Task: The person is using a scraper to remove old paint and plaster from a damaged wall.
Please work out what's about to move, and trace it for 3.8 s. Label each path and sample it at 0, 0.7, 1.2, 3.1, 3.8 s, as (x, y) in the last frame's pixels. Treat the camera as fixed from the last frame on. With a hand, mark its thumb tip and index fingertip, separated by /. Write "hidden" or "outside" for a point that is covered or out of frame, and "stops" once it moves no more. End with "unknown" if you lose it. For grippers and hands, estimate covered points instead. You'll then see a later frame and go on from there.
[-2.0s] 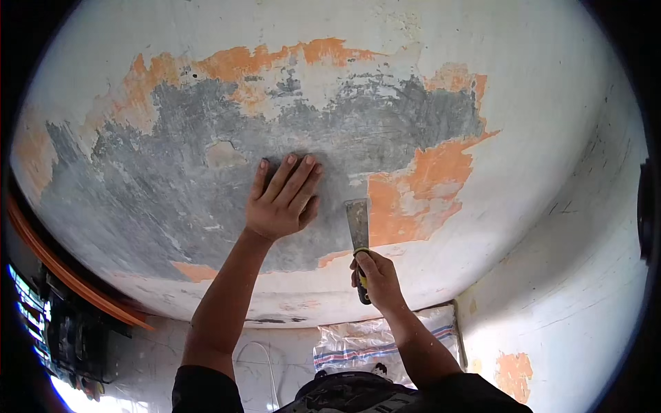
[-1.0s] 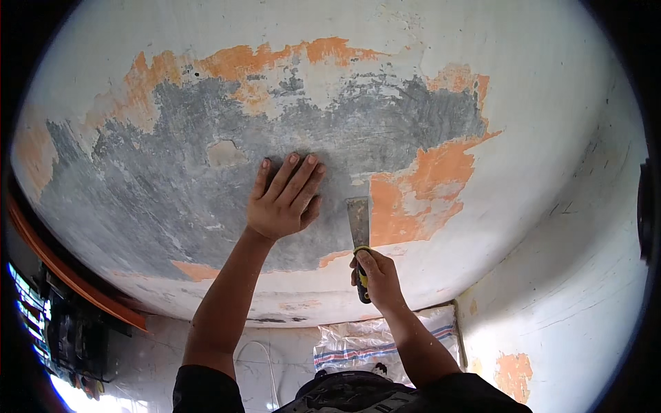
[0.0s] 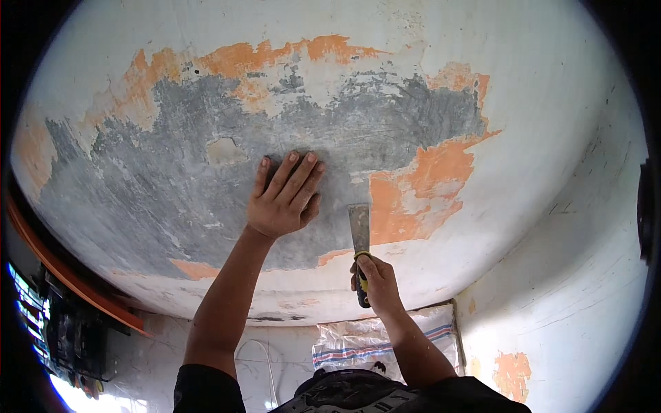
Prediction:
metal scraper with black and yellow handle: (362, 253) (361, 218) hidden (361, 233) (357, 218)
right hand: (360, 253)/(351, 268) (362, 223)/(352, 242) unknown

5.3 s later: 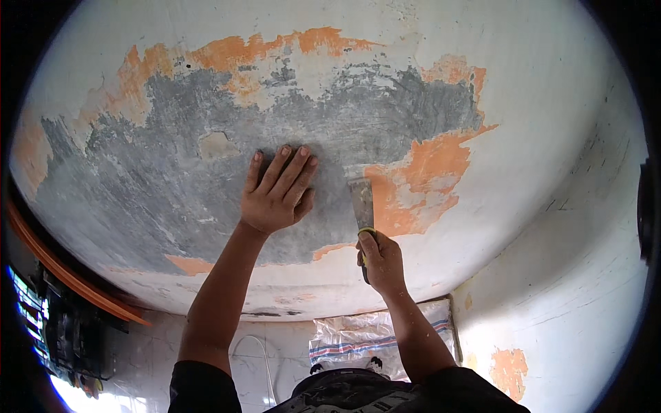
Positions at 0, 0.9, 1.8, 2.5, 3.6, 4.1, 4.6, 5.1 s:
metal scraper with black and yellow handle: (367, 229) (348, 227) (350, 234) (352, 224) (355, 231) (356, 236) (354, 238) (354, 243)
right hand: (362, 234)/(358, 247) (346, 234)/(340, 253) (350, 234)/(343, 254) (352, 228)/(345, 247) (353, 234)/(346, 251) (355, 237)/(348, 254) stops

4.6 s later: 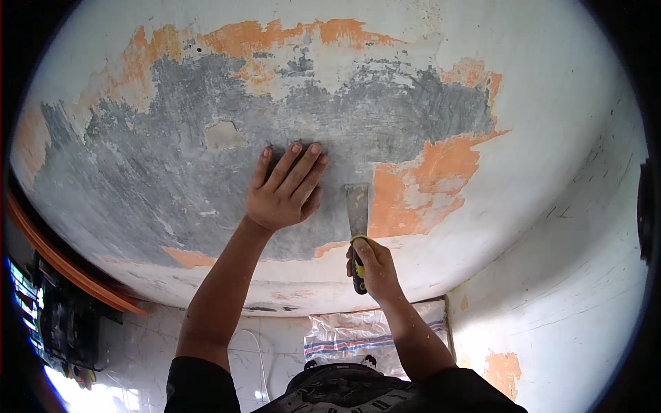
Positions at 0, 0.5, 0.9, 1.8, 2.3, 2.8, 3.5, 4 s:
metal scraper with black and yellow handle: (358, 236) (357, 241) (359, 226) (362, 226) (363, 235) (359, 238) (358, 213) (359, 217)
right hand: (358, 236)/(349, 252) (357, 239)/(348, 256) (357, 229)/(348, 245) (359, 230)/(352, 248) (362, 236)/(354, 253) (356, 238)/(348, 255) (357, 219)/(346, 239) (358, 223)/(349, 242)

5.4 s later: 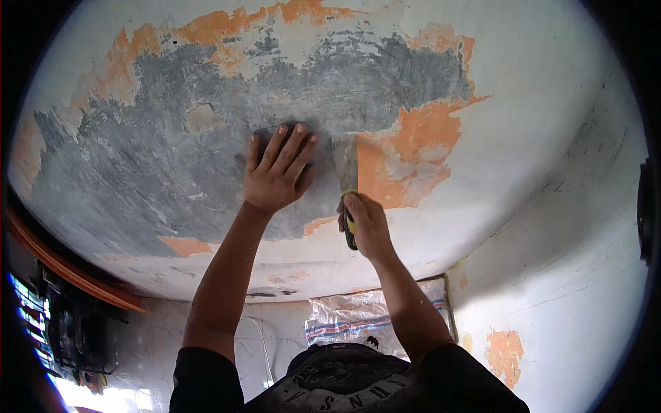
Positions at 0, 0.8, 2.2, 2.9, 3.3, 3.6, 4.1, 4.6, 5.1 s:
metal scraper with black and yellow handle: (349, 191) (366, 221) (362, 249) (362, 248) (356, 250) (357, 250) (360, 247) (358, 252) (357, 239)
left hand: (308, 164)/(312, 136) (351, 224)/(340, 199) (360, 254)/(347, 225) (362, 246)/(347, 224) (353, 244)/(348, 227) (352, 246)/(350, 229) (354, 246)/(351, 227) (348, 242)/(337, 222) (347, 243)/(337, 223)
right hand: (349, 196)/(341, 211) (365, 226)/(358, 235) (362, 254)/(355, 255) (363, 252)/(358, 256) (356, 255)/(349, 259) (356, 254)/(350, 260) (358, 250)/(352, 255) (356, 255)/(351, 262) (355, 244)/(351, 254)

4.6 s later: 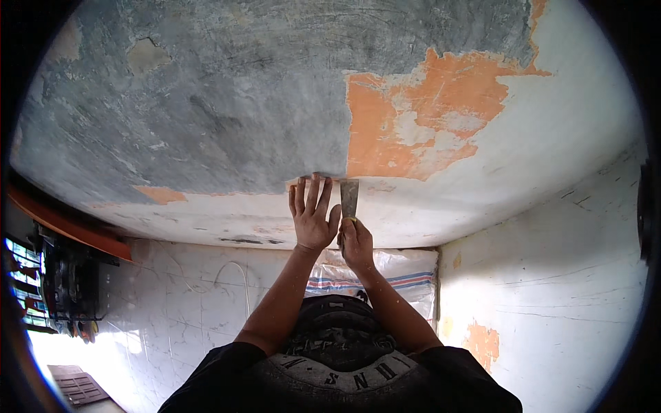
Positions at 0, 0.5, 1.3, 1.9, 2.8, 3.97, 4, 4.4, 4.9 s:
metal scraper with black and yellow handle: (348, 217) (348, 202) (347, 218) (353, 213) (352, 214) (350, 217) (350, 217) (351, 205) (352, 217)
left hand: (337, 204)/(327, 180) (336, 206)/(327, 181) (343, 207)/(343, 187) (352, 218)/(349, 191) unknown

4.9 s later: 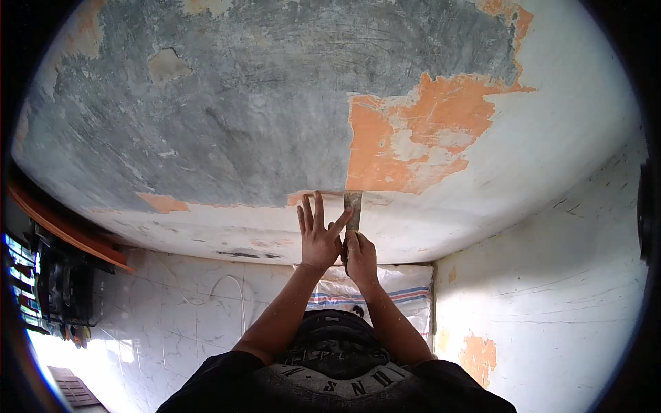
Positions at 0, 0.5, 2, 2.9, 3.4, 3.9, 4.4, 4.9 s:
metal scraper with black and yellow handle: (351, 230) (352, 227) (370, 188) (353, 210) (350, 221) (359, 235) (349, 239) (350, 236)
left hand: (334, 225)/(351, 208) (336, 223)/(351, 204) (329, 226)/(342, 199) (323, 220)/(318, 190) stops
right hand: (351, 233)/(341, 241) (351, 226)/(343, 235) (365, 195)/(358, 210) (350, 215)/(344, 227) (347, 225)/(342, 234) (355, 235)/(353, 244) (347, 240)/(341, 251) (349, 238)/(342, 248)

